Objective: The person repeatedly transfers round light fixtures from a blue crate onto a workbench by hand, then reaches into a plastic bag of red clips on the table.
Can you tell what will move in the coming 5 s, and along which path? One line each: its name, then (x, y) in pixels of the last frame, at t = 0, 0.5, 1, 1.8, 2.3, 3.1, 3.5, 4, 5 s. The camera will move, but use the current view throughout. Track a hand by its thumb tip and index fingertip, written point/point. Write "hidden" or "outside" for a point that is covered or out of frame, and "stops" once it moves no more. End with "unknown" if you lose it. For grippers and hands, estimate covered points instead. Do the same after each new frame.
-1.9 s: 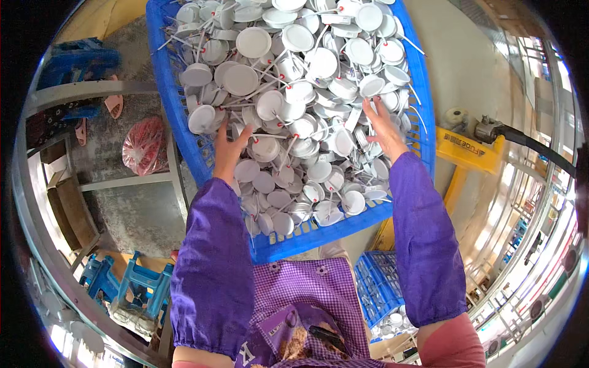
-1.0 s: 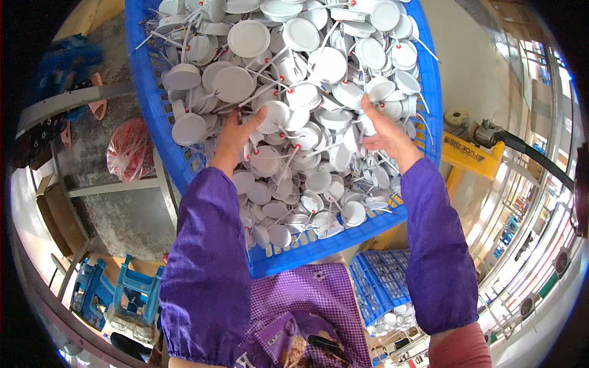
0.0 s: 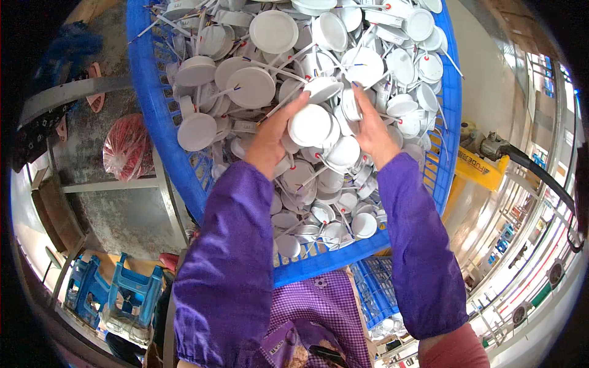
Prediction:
bunch of white round light fixtures: (324, 124) (324, 120) (340, 150) hidden hidden hidden hidden hidden hidden
left hand: (304, 95)/(309, 97) (305, 91)/(308, 101) (334, 146)/(328, 137) unknown
right hand: (360, 88)/(337, 93) (329, 80)/(316, 89) (347, 140)/(339, 137) unknown

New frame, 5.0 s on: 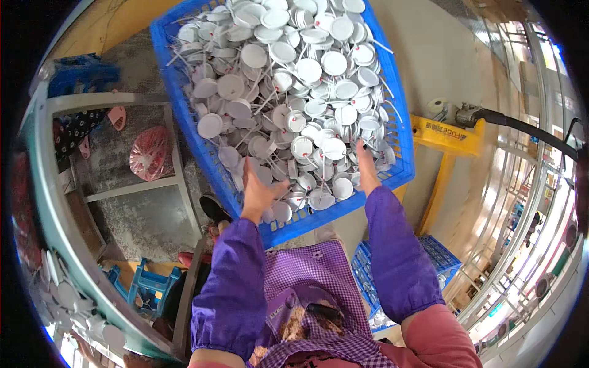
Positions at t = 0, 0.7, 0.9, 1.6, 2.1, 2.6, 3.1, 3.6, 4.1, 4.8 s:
bunch of white round light fixtures: (313, 155) (301, 152) (305, 147) (298, 145) (302, 145) (308, 144) (342, 158) hidden hidden hidden
left hand: (286, 184)/(248, 157) (272, 155)/(260, 153) (288, 144)/(276, 142) (287, 139)/(277, 141) (289, 142)/(281, 142) (301, 156)/(279, 141) (319, 166)/(282, 138) (190, 193)/(127, 129) unknown
right hand: (357, 140)/(362, 145) (326, 132)/(333, 133) (328, 126)/(332, 130) (306, 130)/(300, 131) (306, 137)/(308, 138) (319, 153)/(324, 144) (354, 157)/(363, 132) (317, 110)/(326, 42) unknown

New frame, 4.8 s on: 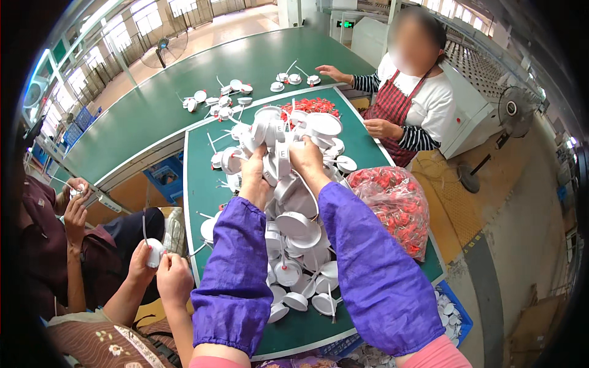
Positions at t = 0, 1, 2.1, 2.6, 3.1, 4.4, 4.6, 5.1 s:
bunch of white round light fixtures: (281, 152) (270, 183) (294, 271) hidden hidden hidden hidden hidden
left hand: (263, 142)/(261, 139) (238, 158)/(234, 165) (359, 266)/(355, 263) outside outside outside outside/(337, 362) outside/(337, 360)
right hand: (288, 142)/(302, 138) (285, 189)/(296, 160) outside outside outside outside outside outside

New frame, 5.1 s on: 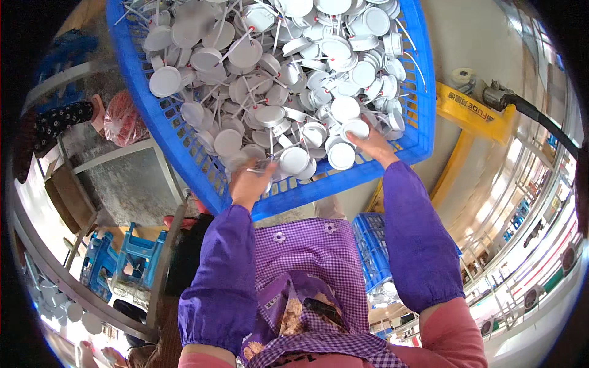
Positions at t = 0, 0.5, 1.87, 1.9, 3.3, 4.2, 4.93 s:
bunch of white round light fixtures: (311, 147) (309, 146) (318, 129) (313, 137) (127, 190) hidden hidden
left hand: (272, 170)/(248, 157) (292, 138)/(274, 145) (293, 120)/(294, 125) (294, 120)/(294, 124) unknown
right hand: (348, 133)/(363, 115) (330, 136)/(350, 111) (314, 123)/(317, 126) (315, 124)/(317, 127) unknown

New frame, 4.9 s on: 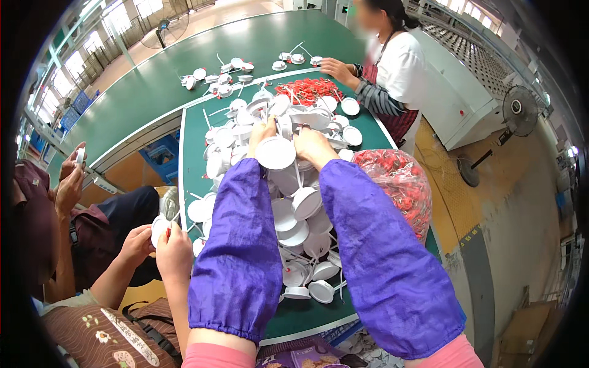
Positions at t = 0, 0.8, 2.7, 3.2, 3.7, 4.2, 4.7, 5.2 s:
bunch of white round light fixtures: (285, 140) (276, 152) hidden hidden hidden hidden hidden hidden
right hand: (293, 133)/(306, 132) (298, 163)/(297, 142) unknown

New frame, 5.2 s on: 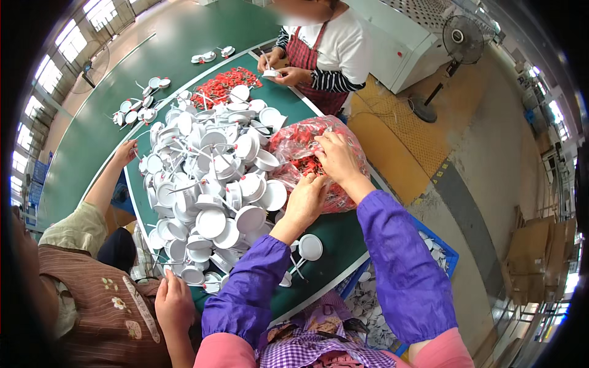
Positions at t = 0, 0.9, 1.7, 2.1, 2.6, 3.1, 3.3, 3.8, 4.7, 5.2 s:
clear plastic bag of red clips: (318, 164) (314, 169) (320, 168) (319, 167) (324, 164) (324, 167) (321, 168) (317, 170) (330, 188) (324, 187)
left hand: (324, 187)/(324, 180) (297, 153)/(292, 142) (305, 154)/(302, 154) (301, 153)/(299, 151) (305, 163)/(300, 156) (325, 184)/(320, 178) (336, 175)/(329, 175) (348, 176)/(344, 168) (324, 213)/(310, 190) (335, 206)/(306, 171)
right hand: (317, 151)/(316, 140) (324, 129)/(319, 128) (320, 152)/(319, 147) (320, 146)/(318, 143) (313, 152)/(311, 149) (288, 151)/(283, 148) (292, 142)/(290, 138) (330, 128)/(332, 126) (331, 184)/(324, 166) (339, 195)/(316, 162)

